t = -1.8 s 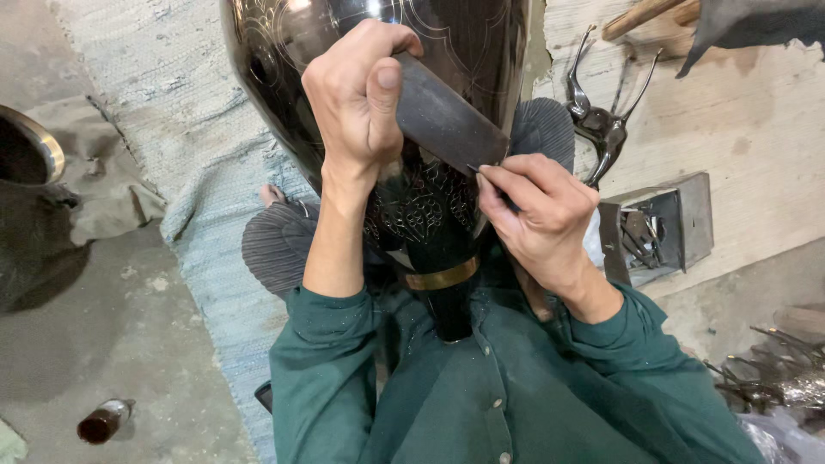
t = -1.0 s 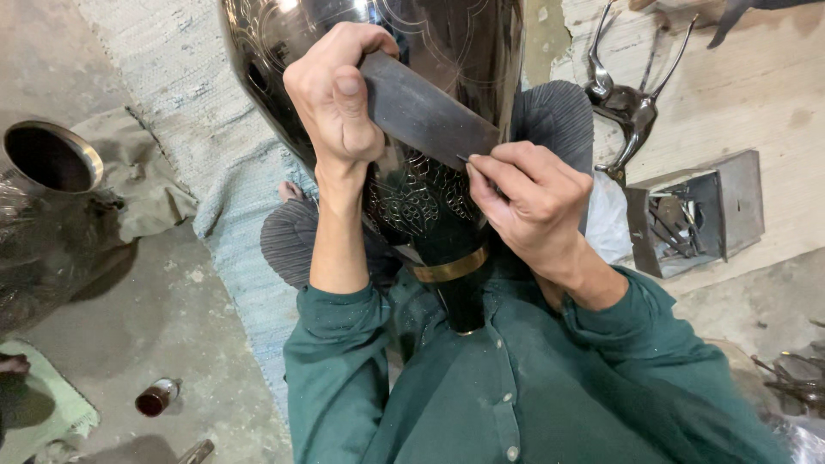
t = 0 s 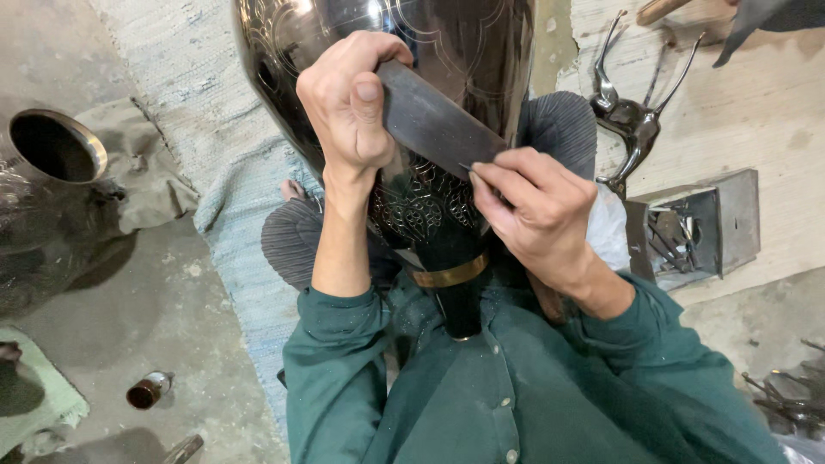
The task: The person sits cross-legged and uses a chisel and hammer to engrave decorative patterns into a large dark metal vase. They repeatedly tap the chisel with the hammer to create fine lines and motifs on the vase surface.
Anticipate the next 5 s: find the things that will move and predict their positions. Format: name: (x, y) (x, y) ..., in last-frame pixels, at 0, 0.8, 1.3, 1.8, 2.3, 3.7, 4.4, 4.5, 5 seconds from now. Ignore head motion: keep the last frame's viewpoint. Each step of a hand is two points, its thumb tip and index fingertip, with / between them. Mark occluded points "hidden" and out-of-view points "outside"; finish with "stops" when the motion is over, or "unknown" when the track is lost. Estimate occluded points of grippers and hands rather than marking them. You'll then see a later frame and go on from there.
small chisel with orange handle: (500, 195) (501, 200) (481, 174) (501, 202) (490, 178) (497, 185) (495, 189) (499, 193) (484, 174)
right hand: (471, 174)/(478, 162) (475, 166)/(478, 159) (466, 165)/(471, 158) (467, 162)/(470, 152) (467, 160)/(472, 151) (468, 163)/(473, 153) (464, 162)/(469, 152) (469, 162)/(475, 149) (463, 159)/(468, 149)

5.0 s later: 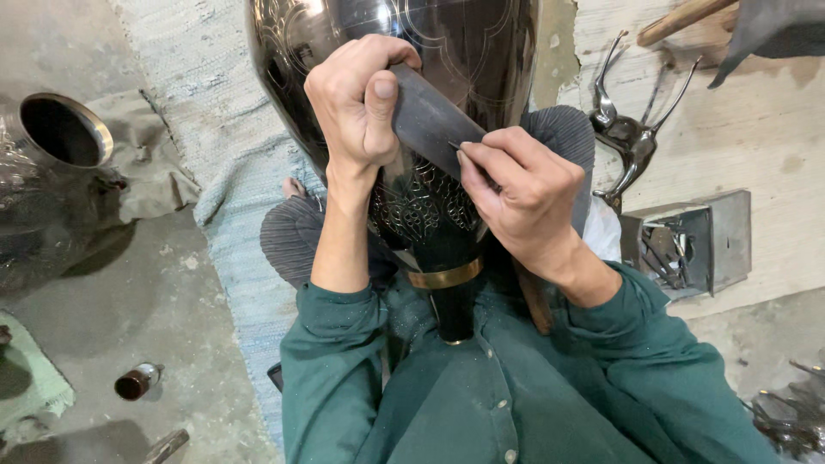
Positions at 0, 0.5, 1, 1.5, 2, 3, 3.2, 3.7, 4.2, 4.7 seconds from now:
small chisel with orange handle: (487, 175) (491, 177) (497, 184) (492, 179) (493, 179) (480, 166) (500, 192) (482, 161) (499, 190) (492, 171)

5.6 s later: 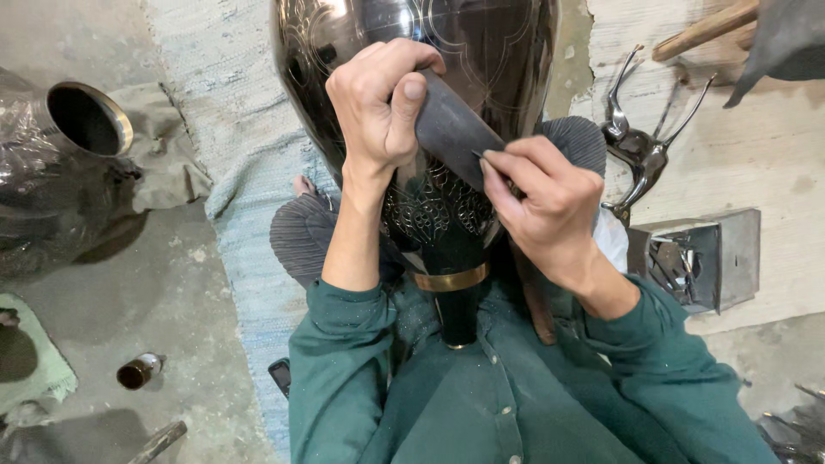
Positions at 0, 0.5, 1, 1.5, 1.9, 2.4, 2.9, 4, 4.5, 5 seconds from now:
small chisel with orange handle: (511, 186) (534, 179) (508, 187) (502, 195) (496, 196) (504, 207) (489, 184) (493, 183) (494, 179) (490, 176)
right hand: (483, 160)/(489, 150) (498, 155)/(500, 138) (484, 165)/(484, 152) (483, 167)/(481, 159) (477, 169)/(479, 159) (482, 172)/(484, 162) (470, 162)/(473, 154) (473, 163)/(476, 155) (471, 158)/(472, 150) (469, 152)/(470, 143)

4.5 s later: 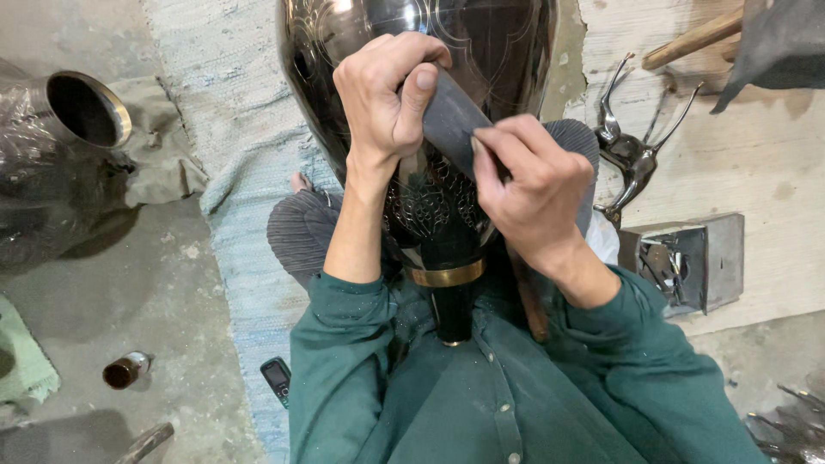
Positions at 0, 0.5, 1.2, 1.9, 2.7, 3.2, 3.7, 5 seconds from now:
small chisel with orange handle: (501, 169) (498, 166) (507, 183) (511, 193) (511, 188) (488, 159) (498, 166) (505, 189)

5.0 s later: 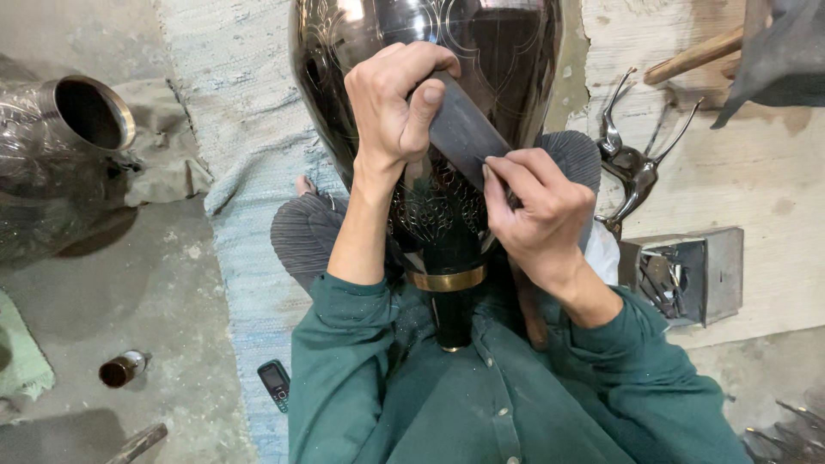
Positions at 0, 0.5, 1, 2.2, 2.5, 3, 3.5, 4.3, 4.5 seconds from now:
small chisel with orange handle: (512, 196) (532, 162) (529, 148) (545, 159) (531, 135) (549, 164) (552, 159) (557, 161) (535, 128)
right hand: (487, 153)/(489, 144) (504, 129)/(508, 106) (485, 143)/(478, 137) (489, 157)/(485, 153) (497, 143)/(487, 140) (503, 166)/(490, 155) (508, 161)/(492, 152) (508, 160)/(497, 149) (499, 141)/(485, 132)

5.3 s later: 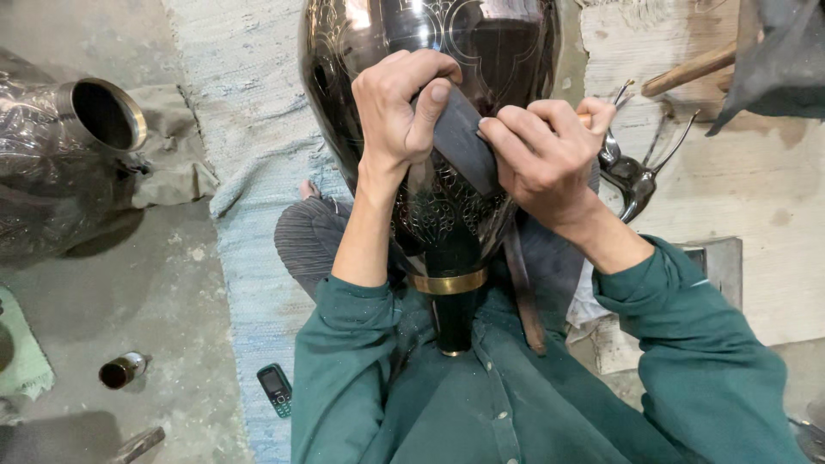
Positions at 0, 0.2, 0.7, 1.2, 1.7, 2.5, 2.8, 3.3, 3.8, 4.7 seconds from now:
dark grey sharpening stone: (464, 137) (466, 139) (460, 190) (287, 324) (322, 347) (317, 343) (329, 379) stops
small chisel with orange handle: (541, 126) (561, 163) (589, 197) (561, 240) (524, 114) (480, 258) (494, 279) (480, 251) (445, 227) (440, 215)
left hand: (448, 81)/(452, 75) (450, 83)/(453, 77) (392, 104)/(441, 103) (258, 269)/(274, 285) (313, 287)/(320, 305) (297, 285)/(292, 285) (372, 274)/(377, 262) (488, 260)/(493, 261) (462, 237)/(458, 225) (461, 225)/(445, 208)
right hand: (511, 136)/(496, 131) (515, 157)/(505, 150) (561, 171)/(569, 165) (564, 220)/(540, 213) (519, 92)/(498, 112) (466, 265)/(453, 252) (490, 264)/(472, 226) (605, 236)/(549, 183) (544, 251)/(553, 233) (511, 277)/(510, 269)

